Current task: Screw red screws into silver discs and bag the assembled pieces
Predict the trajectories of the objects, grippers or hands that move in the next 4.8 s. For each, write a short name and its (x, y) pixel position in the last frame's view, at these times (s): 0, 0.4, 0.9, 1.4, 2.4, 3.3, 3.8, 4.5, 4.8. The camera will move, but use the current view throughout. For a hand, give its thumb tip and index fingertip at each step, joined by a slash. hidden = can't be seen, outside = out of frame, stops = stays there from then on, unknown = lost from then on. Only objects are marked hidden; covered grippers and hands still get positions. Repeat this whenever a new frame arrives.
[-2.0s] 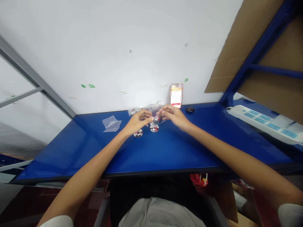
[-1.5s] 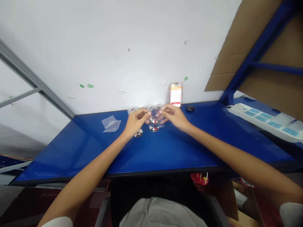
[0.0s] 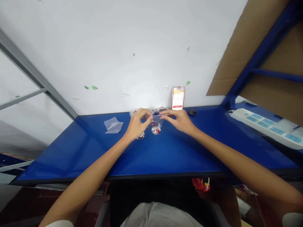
clear zip bag of assembled discs: (156, 121) (156, 124) (158, 122) (160, 126) (157, 124) (139, 112) (139, 116) stops
left hand: (153, 117)/(153, 118) (155, 118)/(155, 118) (153, 117)/(154, 113) (159, 126)/(161, 121) (155, 120)/(157, 119) (140, 106)/(138, 108) (136, 112)/(135, 112) (116, 133)/(118, 124) (114, 136)/(121, 130)
right hand: (162, 117)/(159, 114) (159, 121)/(159, 122) (160, 119)/(160, 115) (162, 118)/(161, 114) (160, 119)/(159, 119) (169, 114)/(165, 114) (167, 119)/(163, 120) (165, 121)/(161, 122) (158, 133)/(155, 127)

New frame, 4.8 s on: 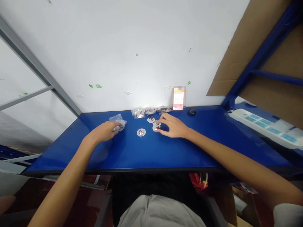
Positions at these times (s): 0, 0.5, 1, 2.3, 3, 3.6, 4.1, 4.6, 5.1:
small clear zip bag: (119, 125) (121, 117) (123, 119) (157, 119) (160, 116) (163, 117) (164, 119) stops
left hand: (117, 132)/(124, 127) (118, 116)/(120, 116) (126, 122)/(121, 121) (158, 113)/(157, 116) (158, 117)/(157, 118) (152, 118)/(159, 119) (161, 124)/(163, 123) (160, 128)/(167, 123) (163, 134)/(170, 127)
right hand: (159, 130)/(156, 124) (159, 129)/(158, 130) (160, 128)/(159, 130) (157, 129)/(156, 114) (162, 125)/(159, 113) (161, 127)/(160, 117) (161, 128)/(159, 117) (163, 127)/(162, 119) (162, 129)/(162, 122)

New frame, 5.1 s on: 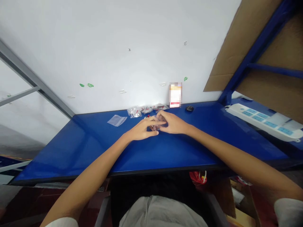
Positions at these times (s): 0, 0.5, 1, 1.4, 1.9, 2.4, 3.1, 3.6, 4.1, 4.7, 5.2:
small clear zip bag: (160, 120) (163, 116) (162, 118) (162, 117) (160, 119) (160, 121) (168, 117) (166, 119) (164, 123) (164, 127) (167, 131)
silver disc with red screw: (154, 127) (154, 127) (153, 127) (150, 117) (158, 121) (160, 121) (168, 120) (168, 124) hidden hidden hidden
silver disc with red screw: hidden hidden hidden hidden hidden hidden (148, 119) (148, 119) (149, 119) (154, 118) (161, 128)
left hand: (160, 133)/(167, 126) (150, 123)/(154, 123) (154, 127)/(155, 127) (152, 115)/(149, 116) (156, 119)/(155, 117) (158, 119)/(155, 115) (147, 120)/(150, 119) (147, 118)/(151, 111) (148, 118)/(149, 119) (156, 120)/(155, 115) (158, 128)/(161, 128)
right hand: (159, 128)/(159, 121) (163, 123)/(166, 118) (162, 124)/(164, 119) (162, 124)/(164, 119) (160, 124)/(162, 119) (158, 127)/(160, 121) (165, 111)/(166, 114) (161, 119)/(160, 118) (159, 133)/(153, 122) (160, 138)/(153, 127) (161, 137)/(154, 130)

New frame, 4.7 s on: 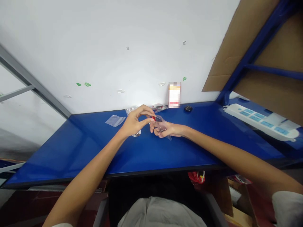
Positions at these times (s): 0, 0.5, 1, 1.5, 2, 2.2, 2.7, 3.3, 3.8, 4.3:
small clear zip bag: (163, 127) (165, 132) (165, 129) (166, 126) (166, 128) (163, 125) (155, 117) (154, 115) (154, 118) (152, 117)
silver disc with red screw: (153, 119) (160, 128) (159, 125) (164, 124) (166, 125) (164, 125) hidden hidden hidden hidden
left hand: (154, 120)/(154, 115) (157, 128)/(160, 128) (158, 124)/(160, 122) (160, 126)/(165, 119) (162, 127)/(165, 123) (160, 124)/(161, 125) (150, 114)/(152, 113) (152, 115)/(153, 114) (152, 113)/(152, 113) (149, 113)/(143, 109)
right hand: (159, 138)/(152, 128) (160, 138)/(152, 130) (158, 133)/(152, 127) (161, 121)/(157, 125) (161, 114)/(156, 122) (164, 113)/(158, 119) (159, 111)/(158, 114) (156, 109)/(156, 109) (156, 112)/(156, 111) (156, 113)/(156, 108)

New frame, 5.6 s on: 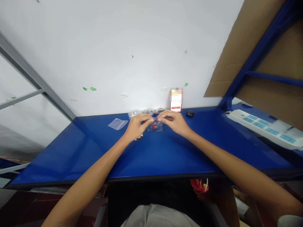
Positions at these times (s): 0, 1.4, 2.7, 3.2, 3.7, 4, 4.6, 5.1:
small clear zip bag: (155, 124) (158, 122) (157, 125) (140, 115) (138, 117) (135, 118) stops
left hand: (154, 120)/(157, 121) (158, 124)/(157, 118) (155, 121)/(153, 123) (141, 110)/(141, 111) (138, 113)/(138, 113) (132, 120)/(131, 122) (130, 118)/(129, 117) (120, 125)/(118, 125)
right hand: (159, 119)/(159, 121) (161, 114)/(159, 118) (158, 119)/(156, 120) (164, 118)/(160, 119) (163, 122)/(158, 123) (159, 125)/(155, 122) (157, 127)/(155, 128) (160, 124)/(158, 126)

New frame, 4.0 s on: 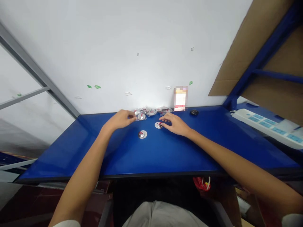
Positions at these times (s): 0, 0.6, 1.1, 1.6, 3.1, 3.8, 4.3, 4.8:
small clear zip bag: (124, 122) (124, 122) (123, 125) (122, 126) (162, 122) (160, 123) stops
left hand: (136, 118)/(135, 121) (134, 116)/(132, 115) (123, 123)/(121, 123) (125, 126)/(121, 122) (157, 124)/(157, 121) (154, 125)/(154, 126) (157, 128)/(157, 130) (158, 126)/(158, 120)
right hand: (163, 124)/(159, 121) (161, 126)/(159, 126) (163, 123)/(161, 124) (163, 124)/(161, 125) (159, 124)/(158, 124) (162, 125)/(165, 127) (160, 126)/(161, 121) (160, 125)/(159, 124)

